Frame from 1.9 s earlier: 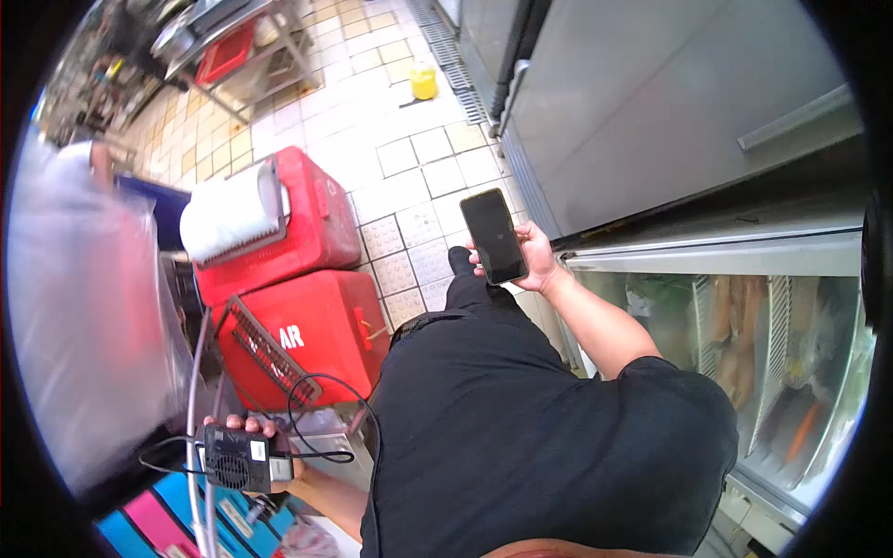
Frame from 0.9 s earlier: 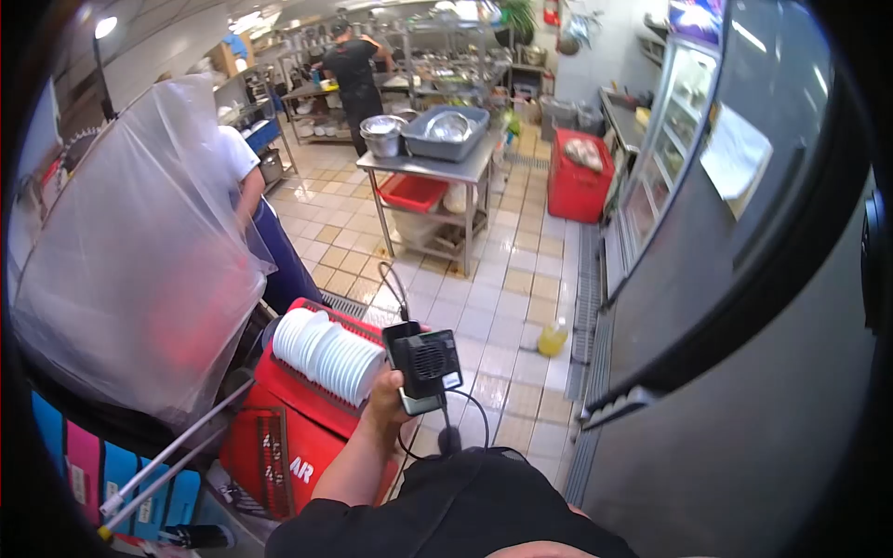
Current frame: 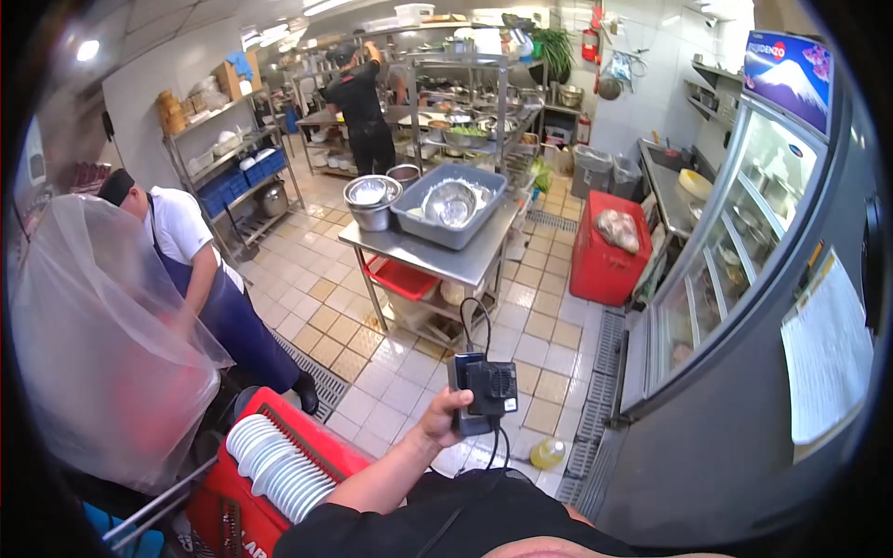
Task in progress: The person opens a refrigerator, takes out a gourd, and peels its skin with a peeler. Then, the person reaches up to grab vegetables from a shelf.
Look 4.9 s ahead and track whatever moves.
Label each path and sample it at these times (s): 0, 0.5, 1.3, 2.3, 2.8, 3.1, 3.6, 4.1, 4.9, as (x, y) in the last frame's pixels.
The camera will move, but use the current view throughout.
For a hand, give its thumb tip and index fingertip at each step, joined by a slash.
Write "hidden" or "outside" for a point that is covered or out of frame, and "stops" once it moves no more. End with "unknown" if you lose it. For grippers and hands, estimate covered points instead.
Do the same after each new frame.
black electronic device with battery pack and cable: (483, 391) (547, 289) (585, 224) (598, 152) (594, 166) (592, 163) (584, 147) (591, 132) (605, 132)
left hand: (469, 392)/(492, 370) (553, 294)/(552, 280) (579, 212)/(572, 222) (584, 160)/(586, 165) (568, 119)/(573, 123) (586, 109)/(590, 109) (579, 105)/(589, 112) (589, 102)/(594, 108) (593, 131)/(595, 134)
right hand: (554, 513)/(550, 514) (584, 311)/(589, 280) (573, 225)/(598, 222) (602, 150)/(595, 151) (595, 163)/(592, 168) (586, 158)/(579, 161) (585, 144)/(579, 146) (592, 130)/(588, 135) (606, 129)/(601, 133)

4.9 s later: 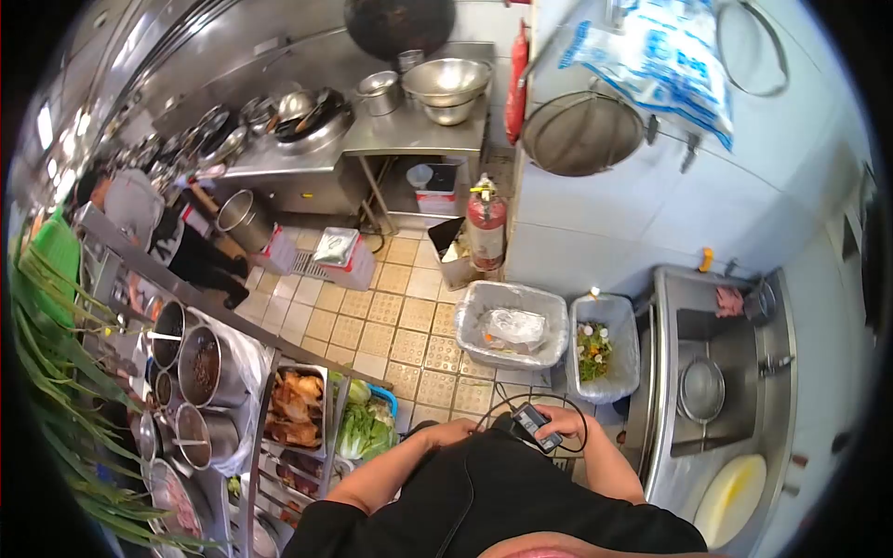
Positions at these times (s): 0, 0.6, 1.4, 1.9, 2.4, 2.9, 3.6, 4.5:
black electronic device with battery pack and cable: (533, 428) (543, 375) (563, 397) (565, 403) (550, 373) (526, 371) (517, 381) (516, 364)
left hand: (482, 439)/(489, 439) (490, 363)/(492, 360) (523, 353)/(526, 350) (531, 367)/(531, 370) (510, 348)/(504, 354) (522, 343)/(524, 345) (522, 338)/(525, 338) (501, 350)/(503, 346)
right hand: (537, 434)/(521, 415) (544, 384)/(536, 352) (558, 405)/(563, 381) (565, 405)/(575, 387) (551, 371)/(544, 351) (527, 371)/(517, 353) (503, 368)/(509, 380) (518, 376)/(524, 369)

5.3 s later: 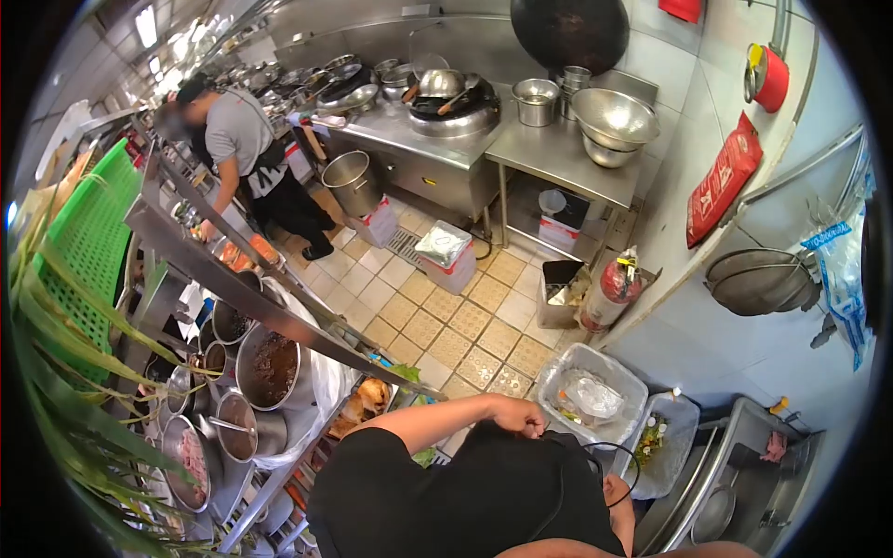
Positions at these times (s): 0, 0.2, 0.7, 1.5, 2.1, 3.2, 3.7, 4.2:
left hand: (537, 434)/(534, 436) (544, 422)/(541, 421) (591, 428)/(594, 422) (627, 421)/(604, 460) (761, 218)/(762, 200) (614, 518)/(600, 517) (557, 505)/(542, 504) (548, 447)/(542, 449)
right hand: (597, 484)/(606, 486) (604, 481)/(612, 482) (589, 440)/(590, 439) (612, 492)/(598, 491) (582, 508)/(587, 494) (551, 541)/(548, 540) outside outside

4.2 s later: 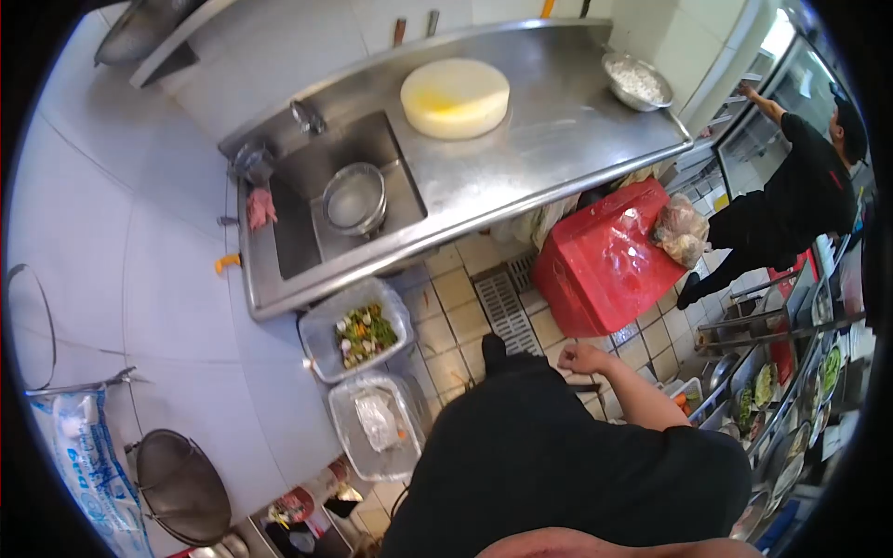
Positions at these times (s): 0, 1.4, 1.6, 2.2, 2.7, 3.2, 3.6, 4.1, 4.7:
small shiny steel bowl: (353, 199) (354, 215) (353, 213) (352, 205) (329, 186) (497, 134) (531, 140) stops
steel cup with pale food pieces: hidden (686, 73) (686, 73) (686, 73) (686, 73) (686, 73) (686, 73) (686, 73) (688, 129)
left hand: (437, 502)/(443, 490) (375, 216)/(364, 213) (371, 214)/(364, 210) (358, 188)/(360, 193) (334, 147)/(335, 158) (501, 132)/(494, 125) (540, 154)/(549, 134) (650, 153)/(644, 127) (648, 149)/(646, 141)
right hand: (560, 365)/(564, 364) (557, 371)/(553, 377) (538, 402)/(531, 399) (540, 333)/(537, 341) (545, 340)/(541, 347) (562, 354)/(559, 355) (567, 400)/(561, 402) (580, 412)/(577, 413) (681, 412)/(678, 413)

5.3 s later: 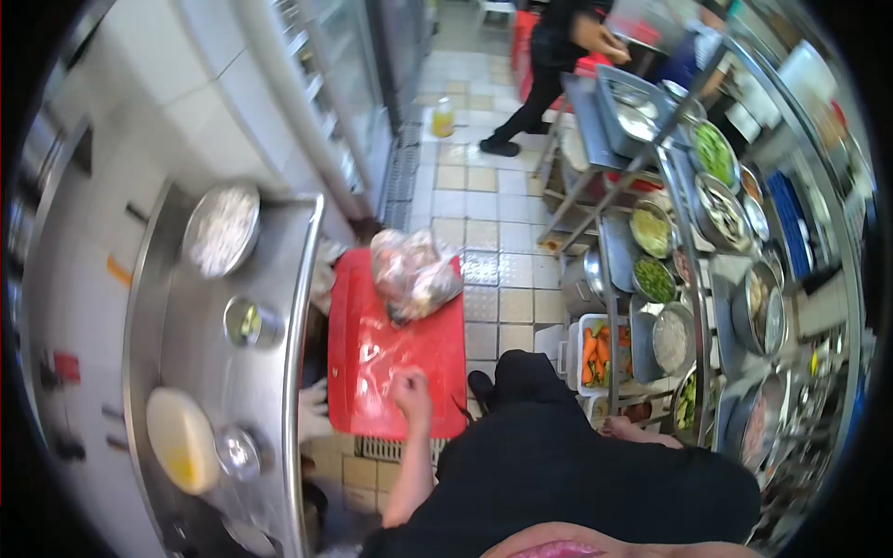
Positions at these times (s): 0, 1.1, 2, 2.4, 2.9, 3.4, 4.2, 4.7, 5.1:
left hand: (412, 368)/(415, 372) (447, 191)/(440, 191) (462, 90)/(456, 93) (451, 89)/(448, 94) (450, 5)/(448, 7) outside outside outside outside
right hand: (603, 418)/(605, 418) (582, 177)/(578, 184) (570, 44)/(568, 47) (533, 30)/(531, 33) (567, 91)/(568, 95) (552, 41)/(553, 45) outside outside outside

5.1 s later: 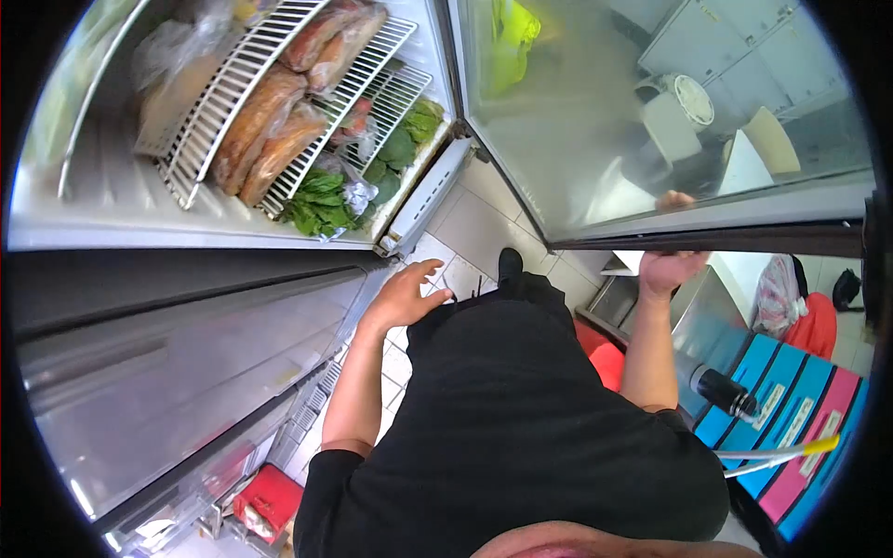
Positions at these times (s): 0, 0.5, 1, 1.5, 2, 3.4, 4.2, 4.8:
glass refrigerator door: (649, 123) (638, 101) (609, 80) (605, 83) (605, 83) (348, 402) (248, 436) (248, 436)
long green ridged gourd: hidden hidden hidden (409, 88) (426, 136) (390, 384) (423, 447) (414, 503)
left hand: (448, 291)/(439, 259) (450, 168)/(444, 158) (377, 66)/(361, 56) (423, 95)/(419, 89) (452, 181)/(453, 156) (420, 387)/(401, 371) (458, 430)/(433, 423) (518, 454)/(511, 453)
right hand: (711, 237)/(687, 192) (740, 209)/(714, 160) (730, 181)/(717, 159) (728, 172)/(710, 154) (719, 177)/(697, 155) (457, 284)/(466, 265) (468, 433)/(463, 433) (449, 490)/(447, 484)

